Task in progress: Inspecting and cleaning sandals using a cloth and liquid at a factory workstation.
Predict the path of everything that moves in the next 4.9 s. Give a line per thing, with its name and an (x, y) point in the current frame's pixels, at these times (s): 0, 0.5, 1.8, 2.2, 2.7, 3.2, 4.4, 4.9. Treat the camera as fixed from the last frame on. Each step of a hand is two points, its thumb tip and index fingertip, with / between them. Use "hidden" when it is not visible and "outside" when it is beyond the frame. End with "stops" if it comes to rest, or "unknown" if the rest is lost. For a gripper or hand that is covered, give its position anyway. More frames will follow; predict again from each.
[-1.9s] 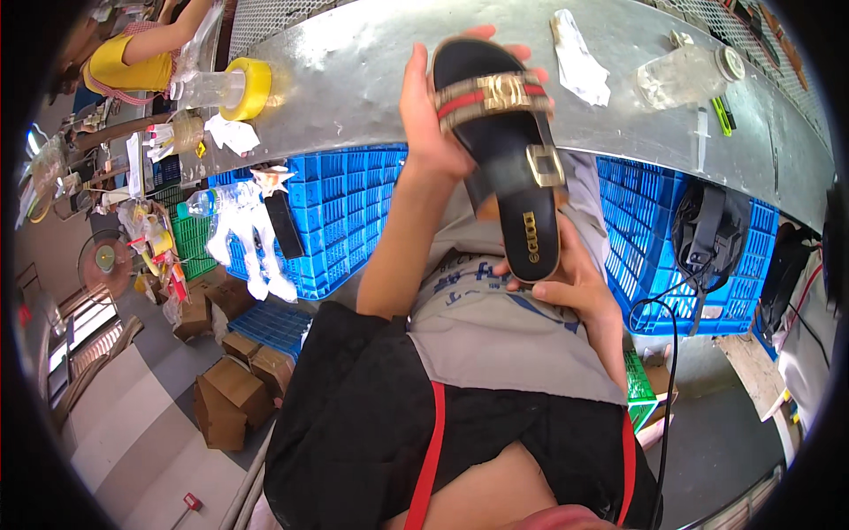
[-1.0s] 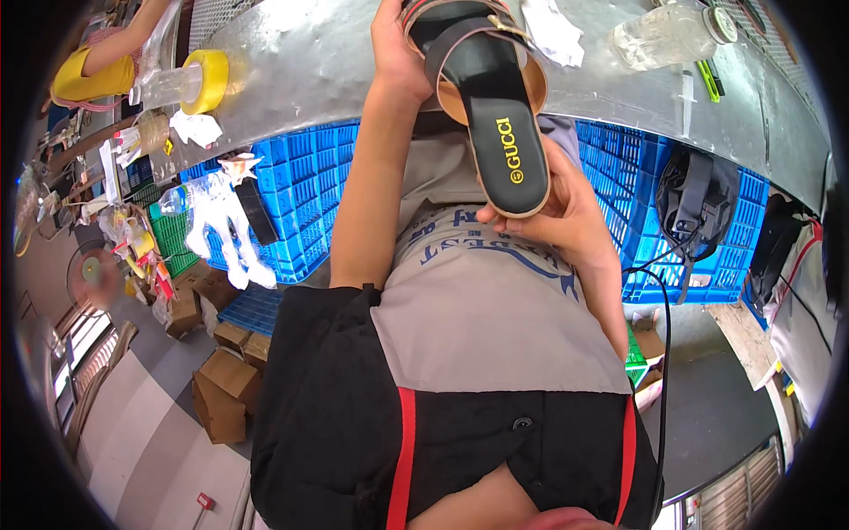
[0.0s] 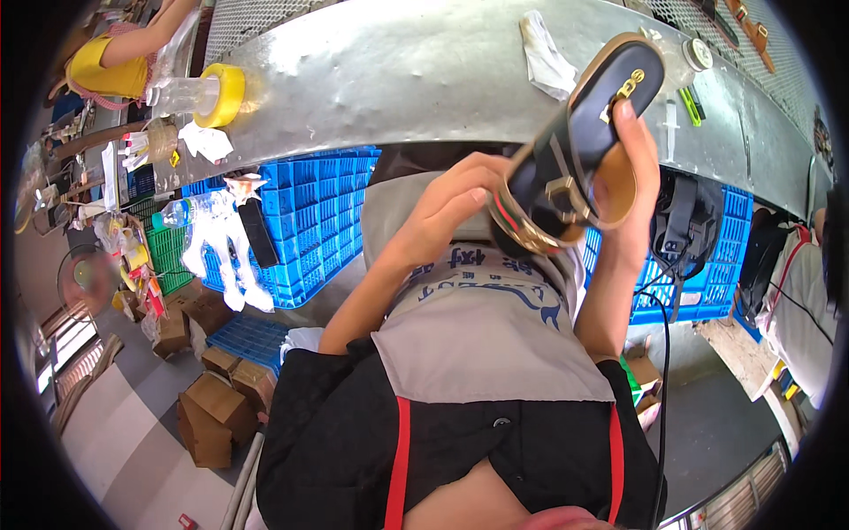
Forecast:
black Gucci sandal with striped strap: (577, 148) (550, 232) (550, 251) (513, 237) (454, 156) (453, 146) (483, 141) (485, 136)
left hand: (474, 185)/(506, 167) (525, 170)/(536, 161) (513, 170)/(523, 169) (453, 146)/(460, 170) (346, 100)/(376, 111) (364, 105)/(382, 117) (399, 87)/(415, 101) (403, 84)/(420, 98)
right hand: (619, 111)/(586, 97) (544, 180)/(527, 186) (533, 189)/(515, 202) (521, 167)/(500, 200) (593, 137)/(538, 132) (566, 136)/(563, 128) (582, 128)/(580, 127) (584, 126)/(583, 126)

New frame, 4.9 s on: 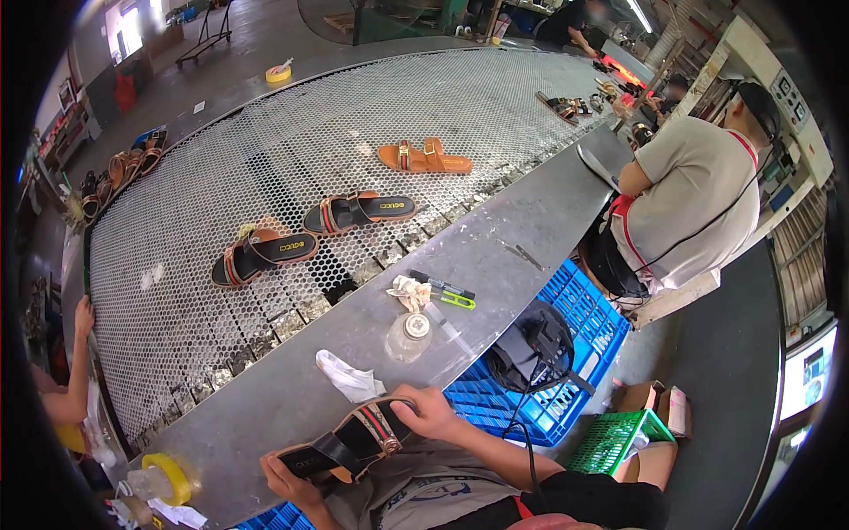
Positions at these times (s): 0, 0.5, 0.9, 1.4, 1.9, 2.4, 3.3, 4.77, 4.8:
black Gucci sandal with striped strap: (348, 441) (328, 448) (312, 467) (298, 418) (202, 259) (152, 303) stops
black Gucci sandal with striped strap: (359, 212) (359, 212) (359, 212) (359, 212) (359, 212) (335, 227) (319, 475) (373, 455) (373, 454)
left hand: (268, 462)/(285, 459) (230, 473)/(243, 429) (191, 486)/(213, 428) (216, 408)/(218, 403) (182, 295)/(194, 287) (307, 230)/(292, 222) (234, 454)/(251, 472) (352, 461)/(333, 476) (351, 460)/(334, 472)
right hand: (391, 406)/(392, 402) (430, 407)/(409, 394) (421, 452)/(397, 434) (403, 420)/(392, 418) (417, 419)/(412, 421) (434, 438)/(429, 440) (379, 506)/(341, 463) (417, 508)/(384, 473) (416, 508)/(381, 469)

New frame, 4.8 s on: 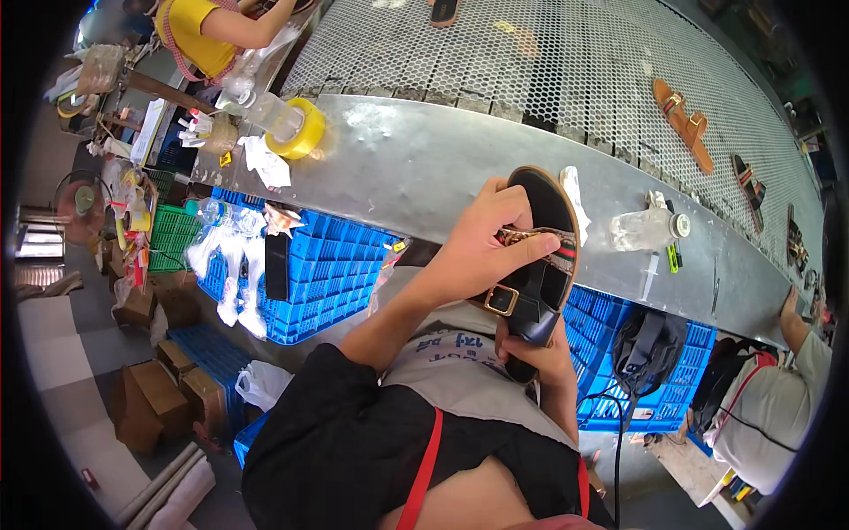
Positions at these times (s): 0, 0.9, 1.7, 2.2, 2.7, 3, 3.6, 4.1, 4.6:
black Gucci sandal with striped strap: (535, 268) (518, 222) (519, 222) (517, 218) (512, 315) (500, 310) (501, 308) (538, 356) (540, 354)
left hand: (548, 246)/(516, 240) (498, 104)/(535, 116) (481, 92)/(538, 109) (453, 85)/(541, 89) (401, 228)/(403, 269) (419, 241)/(413, 281) (431, 238)/(455, 264) (534, 286)/(546, 286) (541, 288)/(548, 284)
right hand: (498, 344)/(516, 286) (532, 309)/(512, 255) (524, 335)/(526, 240) (497, 334)/(522, 257) (580, 274)/(574, 261) (543, 274)/(519, 253) (542, 271)/(525, 246) (548, 297)/(533, 300) (553, 297)/(541, 300)

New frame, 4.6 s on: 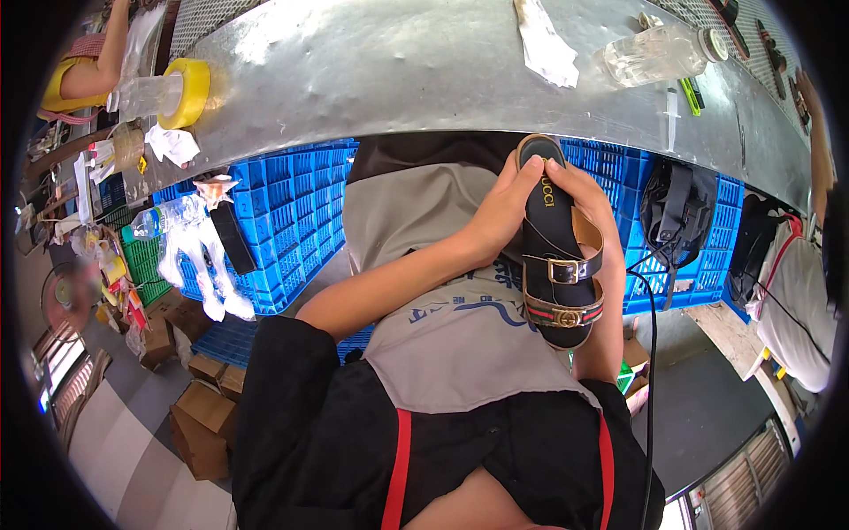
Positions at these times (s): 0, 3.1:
black Gucci sandal with striped strap: (557, 242) (551, 199)
right hand: (555, 164)/(540, 171) (594, 141)/(555, 125)

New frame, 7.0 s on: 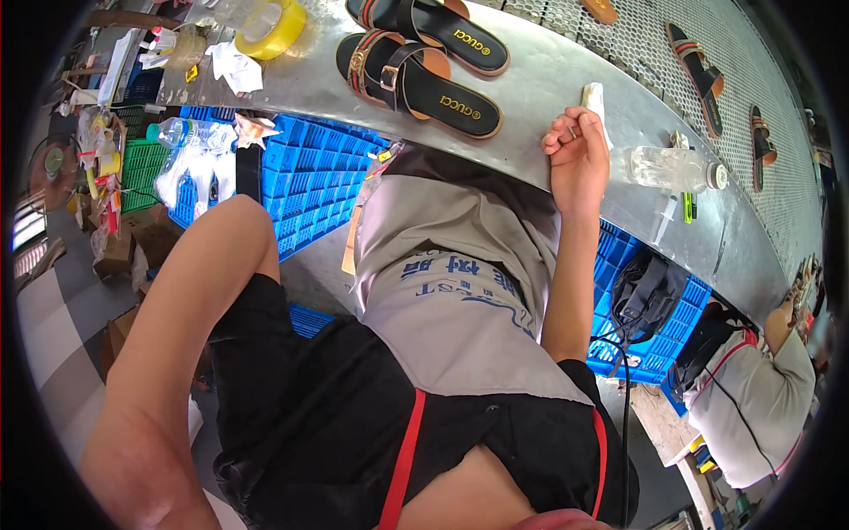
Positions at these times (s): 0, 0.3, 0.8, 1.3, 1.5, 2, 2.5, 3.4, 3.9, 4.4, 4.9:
black Gucci sandal with striped strap: (427, 26) (427, 26) (427, 26) (427, 26) (427, 26) (471, 178) (435, 233) stops
black Gucci sandal with striped strap: (418, 85) (418, 85) (418, 85) (423, 84) (422, 85) (535, 239) (509, 278) (501, 270) (486, 266) (511, 271) (531, 270)
right hand: (594, 129)/(579, 122) (584, 121)/(569, 115) (569, 116)/(556, 109) (480, 127)/(512, 104) (478, 128)/(508, 108) (589, 169)/(609, 133) (531, 210)/(516, 205) (539, 204)/(526, 201) (534, 202)/(520, 200) (540, 204)/(528, 193) (556, 242)/(550, 211)

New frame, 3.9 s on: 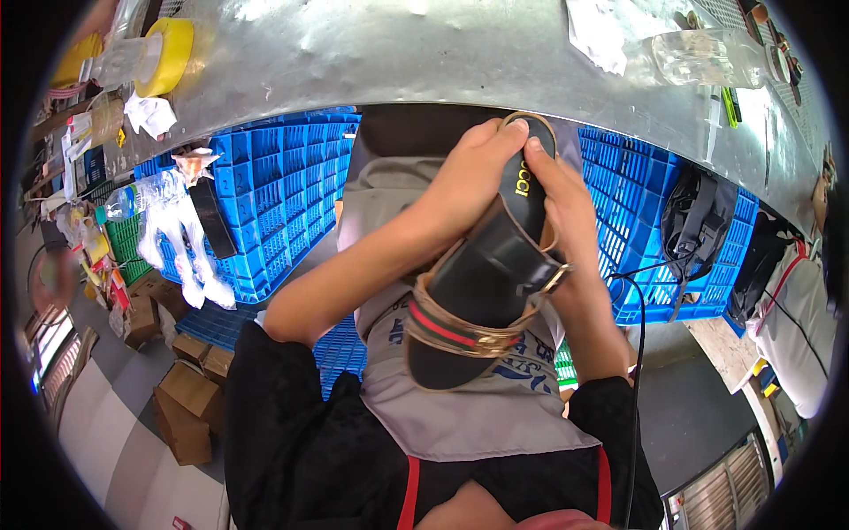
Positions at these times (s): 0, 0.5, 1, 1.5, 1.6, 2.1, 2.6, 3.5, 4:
black Gucci sandal with striped strap: (491, 258) (529, 253) (556, 297) (550, 279) (551, 271) (544, 275) (548, 304) (532, 249) (533, 234)
left hand: (525, 125)/(543, 145) (526, 127)/(550, 132) (577, 189)/(601, 150) (577, 157)/(609, 156) (581, 161)/(611, 157) (577, 158)/(607, 150) (568, 187)/(623, 159) unknown
right hand: (539, 141)/(518, 142) (548, 142)/(527, 129) (590, 210)/(567, 154) (582, 207)/(570, 152) (575, 208)/(567, 160) (571, 208)/(563, 157) (586, 220)/(577, 157) (535, 165)/(518, 130) (538, 148)/(521, 129)

